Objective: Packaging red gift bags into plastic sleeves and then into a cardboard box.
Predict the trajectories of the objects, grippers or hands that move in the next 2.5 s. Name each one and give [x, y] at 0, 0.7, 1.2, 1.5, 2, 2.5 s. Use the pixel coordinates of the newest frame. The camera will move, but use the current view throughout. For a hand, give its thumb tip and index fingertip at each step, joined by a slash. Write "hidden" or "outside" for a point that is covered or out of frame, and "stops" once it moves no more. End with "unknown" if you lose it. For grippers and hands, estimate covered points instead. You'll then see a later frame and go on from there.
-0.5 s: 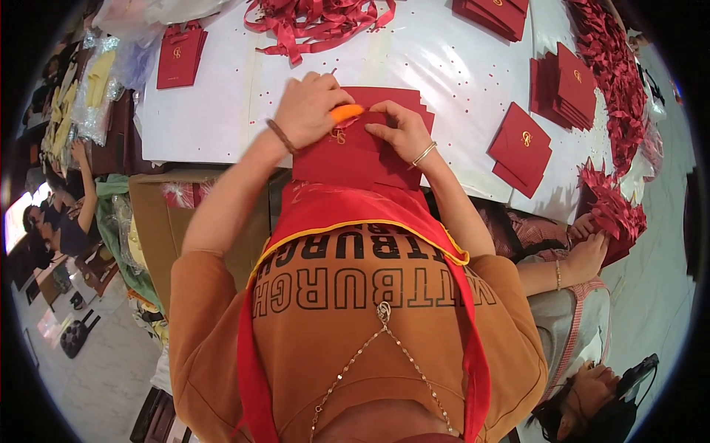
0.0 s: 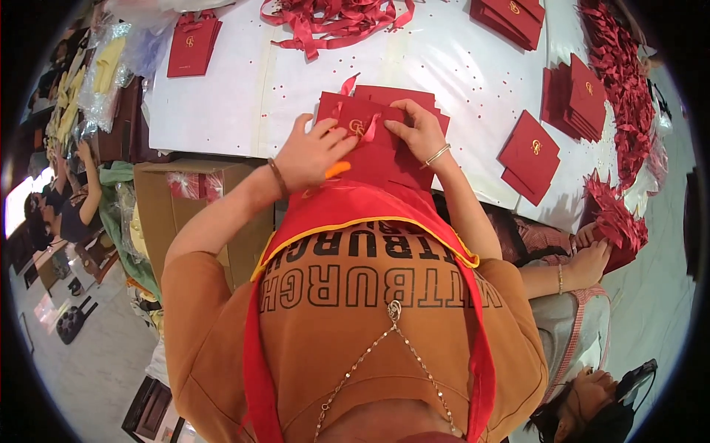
red gift bag with ribbon handles: [357, 135] [353, 143] [356, 146] [352, 146] [362, 133] [310, 125]
small orange tool: [337, 169] [368, 102] [372, 95] [359, 38] hidden hidden
left hand: [342, 163]/[352, 138] [372, 106]/[367, 113] [376, 91]/[375, 99] [361, 41]/[362, 46] [353, 95]/[366, 91] [322, 85]/[352, 85]
right hand: [388, 124]/[391, 109] [384, 126]/[383, 110] [383, 127]/[383, 113] [383, 131]/[383, 118] [394, 123]/[392, 111] [428, 108]/[446, 81]

